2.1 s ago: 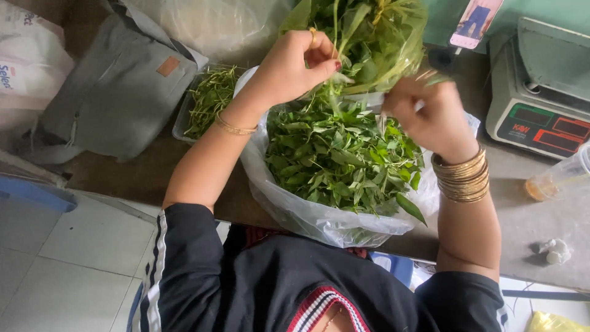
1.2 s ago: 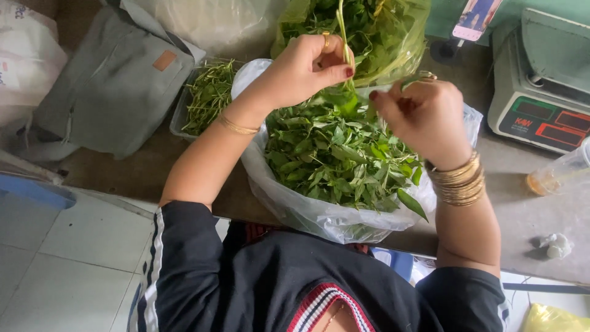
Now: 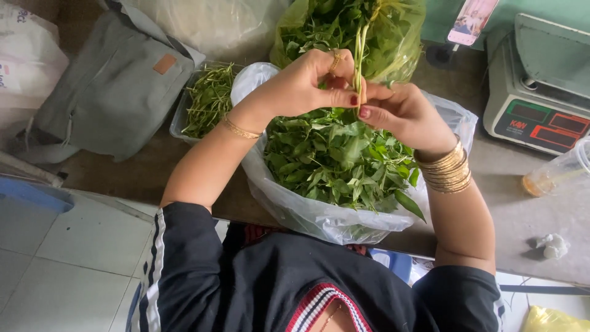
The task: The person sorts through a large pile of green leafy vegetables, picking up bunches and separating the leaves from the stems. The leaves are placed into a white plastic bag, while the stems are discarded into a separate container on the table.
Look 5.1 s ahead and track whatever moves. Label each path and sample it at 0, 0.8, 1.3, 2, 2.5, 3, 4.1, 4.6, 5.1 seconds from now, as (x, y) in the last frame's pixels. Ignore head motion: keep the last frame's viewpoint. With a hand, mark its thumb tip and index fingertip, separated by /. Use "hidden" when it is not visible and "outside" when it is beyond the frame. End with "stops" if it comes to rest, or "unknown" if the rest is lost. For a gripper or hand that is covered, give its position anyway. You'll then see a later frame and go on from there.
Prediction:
gray fabric shoulder bag: (112, 85) (112, 85) (112, 85) (112, 85) (124, 90) (39, 73) (74, 74) stops
bunch of long leafy stems: (359, 72) (349, 82) (318, 100) (210, 78) hidden hidden hidden hidden hidden
leafy green sprig bunch: hidden hidden hidden hidden hidden hidden (324, 72) (363, 78) (365, 77)
left hand: (360, 101)/(340, 93) (347, 90)/(349, 84) (307, 118)/(307, 119) (203, 74)/(188, 81) (120, 56)/(73, 51) outside (326, 82)/(312, 89) (370, 101)/(361, 102) (362, 99)/(357, 87)
right hand: (362, 114)/(346, 104) (355, 91)/(350, 94) (342, 105)/(342, 109) (385, 99)/(379, 103) (382, 105)/(384, 90) (384, 109)/(385, 94) (377, 104)/(373, 99) (351, 114)/(356, 116) (360, 100)/(363, 109)

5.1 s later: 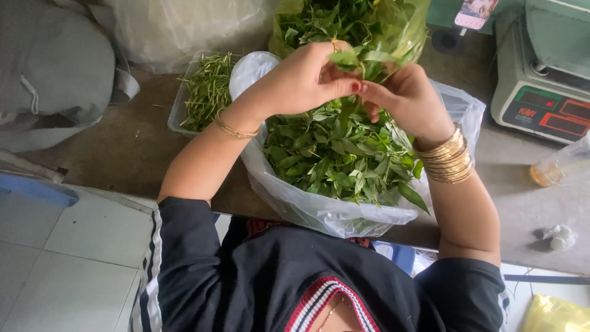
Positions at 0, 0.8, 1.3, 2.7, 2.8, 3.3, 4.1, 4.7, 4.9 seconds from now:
leafy green sprig bunch: (363, 66) (378, 69) (387, 52) (377, 106) (366, 109) (222, 62) hidden hidden hidden
left hand: (360, 90)/(355, 77) (362, 71)/(362, 71) (364, 71)/(360, 66) (354, 133)/(349, 135) (345, 132)/(334, 133) (223, 54)/(207, 72) (305, 73)/(344, 33) unknown
right hand: (359, 91)/(362, 101) (363, 93)/(359, 87) (377, 62)/(377, 65) (374, 135)/(364, 109) (363, 128)/(358, 120) (379, 132)/(377, 89) (395, 75)/(402, 75) (395, 80)/(394, 64) (368, 86)/(363, 72)

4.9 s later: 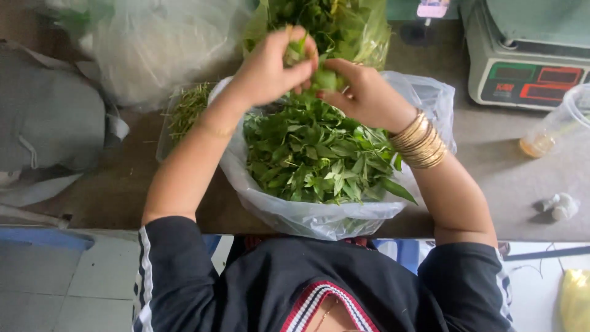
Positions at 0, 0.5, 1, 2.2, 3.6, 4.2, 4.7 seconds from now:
leafy green sprig bunch: (315, 70) (321, 94) (333, 105) (307, 115) (309, 96) (305, 103) (306, 97)
left hand: (310, 62)/(311, 60) (288, 80)/(283, 81) (298, 105)/(301, 96) (298, 123)/(290, 125) (311, 115)/(306, 97) (299, 105)/(304, 102) (305, 113)/(305, 112)
right hand: (326, 93)/(319, 81) (364, 100)/(345, 104) (356, 110)/(342, 107) (316, 115)/(315, 116) (324, 96)/(319, 93) (316, 100)/(320, 93) (314, 95)/(315, 94)

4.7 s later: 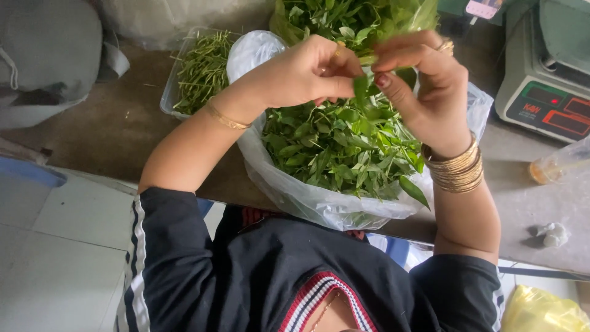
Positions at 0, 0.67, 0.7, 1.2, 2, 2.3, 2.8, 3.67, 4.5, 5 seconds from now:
leafy green sprig bunch: (365, 72) (350, 77) (351, 77) (360, 75) (336, 31) (340, 32) (367, 83) (306, 33) hidden hidden
left hand: (357, 90)/(357, 89) (343, 81)/(357, 88) (343, 80)/(356, 89) (359, 76)/(362, 82) (337, 30)/(348, 41) (341, 32)/(329, 58) (365, 87)/(355, 93) (288, 20)/(299, 32) (342, 40)/(345, 24) unknown
right hand: (378, 72)/(381, 70) (371, 72)/(357, 64) (370, 71)/(359, 62) (362, 73)/(366, 65) (337, 111)/(338, 102) (364, 87)/(362, 85) (376, 82)/(372, 84) (408, 83)/(396, 63) (313, 155)/(309, 112) (321, 154)/(321, 110)

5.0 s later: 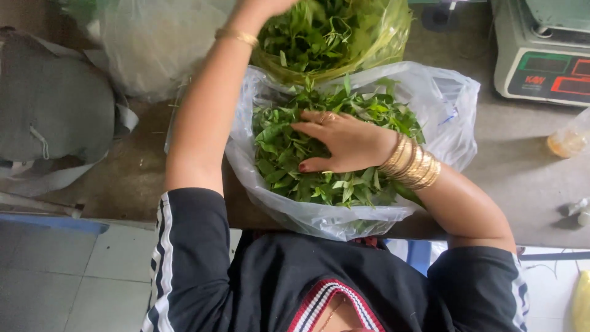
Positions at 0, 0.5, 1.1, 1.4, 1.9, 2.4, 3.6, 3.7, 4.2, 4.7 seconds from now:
leafy green sprig bunch: hidden hidden (319, 60) (337, 66) (308, 88) (293, 94) (303, 82) (300, 80) (297, 86) (200, 74)
right hand: (297, 168)/(296, 126) (331, 79)/(346, 34) (328, 80)/(338, 72) (343, 82)/(349, 68) (370, 67)/(368, 59) (319, 101)/(303, 109) (315, 90)/(320, 94) (320, 86)/(316, 72) (310, 82)/(310, 83) (339, 114)/(332, 99)

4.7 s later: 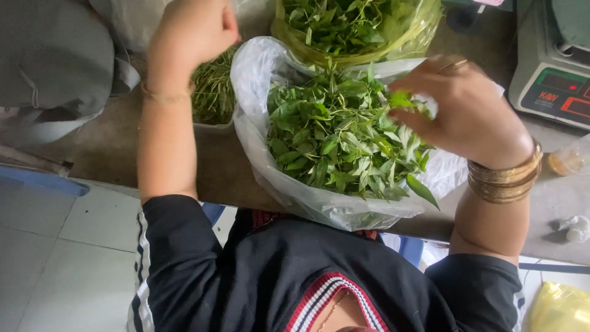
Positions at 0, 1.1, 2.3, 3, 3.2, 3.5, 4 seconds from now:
small leafy green sprig: hidden (359, 80) (217, 54) hidden hidden hidden hidden
leafy green sprig bunch: hidden hidden hidden (370, 17) (354, 65) (360, 74) (376, 84)
left hand: (234, 31)/(235, 46) (345, 94)/(358, 72) (216, 48)/(221, 59) (285, 9)/outside (359, 85)/(358, 40) (346, 75)/(346, 72) (334, 72)/(326, 68)
right hand: (395, 107)/(389, 89) (391, 71)/(384, 79) (361, 28)/(354, 9) outside/(393, 18) (369, 59)/(363, 65) (370, 75)/(367, 76) (412, 79)/(408, 95)

